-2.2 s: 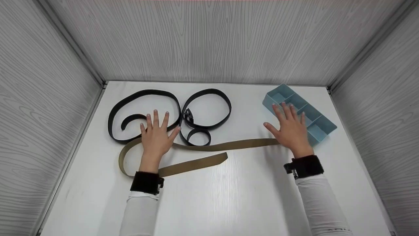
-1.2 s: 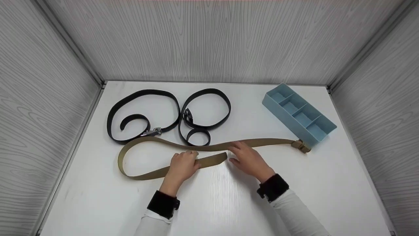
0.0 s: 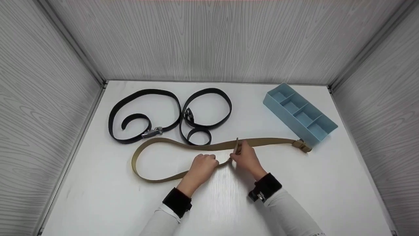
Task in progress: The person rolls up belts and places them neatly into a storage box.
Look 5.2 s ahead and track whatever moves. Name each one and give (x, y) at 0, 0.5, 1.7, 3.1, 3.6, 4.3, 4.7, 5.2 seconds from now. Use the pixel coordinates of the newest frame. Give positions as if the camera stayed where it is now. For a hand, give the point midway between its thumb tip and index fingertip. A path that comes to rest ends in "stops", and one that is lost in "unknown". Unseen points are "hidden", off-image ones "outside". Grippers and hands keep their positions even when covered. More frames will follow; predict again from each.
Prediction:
tan canvas belt: (207, 147) (211, 147) (210, 148) (211, 147) (217, 141) stops
left hand: (212, 162) (217, 160) (204, 164) (211, 158) (205, 148) (204, 155) (207, 154) (212, 159)
right hand: (231, 146) (226, 151) (226, 159) (221, 158) (233, 141) (248, 140) (220, 155) (220, 156)

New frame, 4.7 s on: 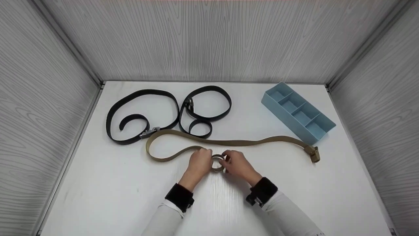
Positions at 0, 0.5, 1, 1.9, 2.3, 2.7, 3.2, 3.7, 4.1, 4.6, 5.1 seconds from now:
left hand: (206, 155) (210, 159) (208, 155) (208, 156) (209, 150) (207, 155) (198, 155) (186, 162) (184, 163) (190, 157) (194, 155)
right hand: (219, 155) (219, 156) (213, 153) (215, 155) (219, 157) (217, 155) (216, 153) (232, 145) (241, 142) (205, 156) (206, 154)

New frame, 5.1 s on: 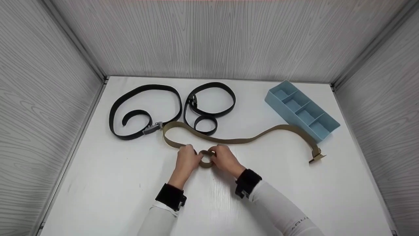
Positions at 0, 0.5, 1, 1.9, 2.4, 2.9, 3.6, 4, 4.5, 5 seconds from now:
tan canvas belt: (224, 141) (224, 141) (226, 141) (226, 142) (227, 141) (228, 141) (230, 141) (232, 141) stops

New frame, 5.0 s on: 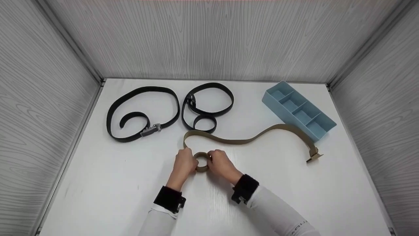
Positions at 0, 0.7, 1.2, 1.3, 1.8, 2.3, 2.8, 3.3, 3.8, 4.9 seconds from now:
tan canvas belt: (232, 142) (231, 140) (232, 138) (232, 138) (233, 133) (233, 133) (235, 134) (235, 135) stops
left hand: (191, 158) (189, 157) (188, 156) (189, 156) (190, 155) (190, 155) (194, 154) (194, 152) stops

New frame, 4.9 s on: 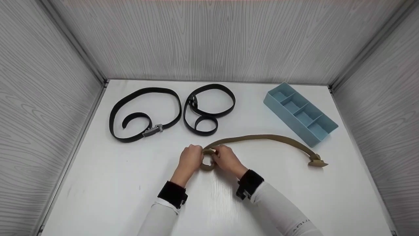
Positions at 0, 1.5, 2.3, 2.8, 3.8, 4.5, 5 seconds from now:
left hand: (197, 152) (200, 149) (202, 149) (206, 149) stops
right hand: (208, 150) (211, 154) (214, 152) (215, 151) (216, 152) stops

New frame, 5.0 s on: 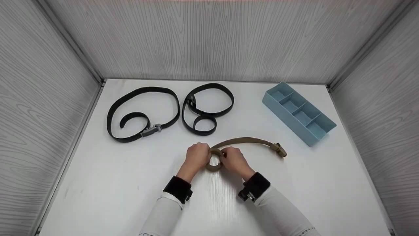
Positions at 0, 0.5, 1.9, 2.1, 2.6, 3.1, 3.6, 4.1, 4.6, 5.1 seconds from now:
tan canvas belt: (230, 142) (228, 141) (224, 143) (224, 143) (223, 147) (221, 151) stops

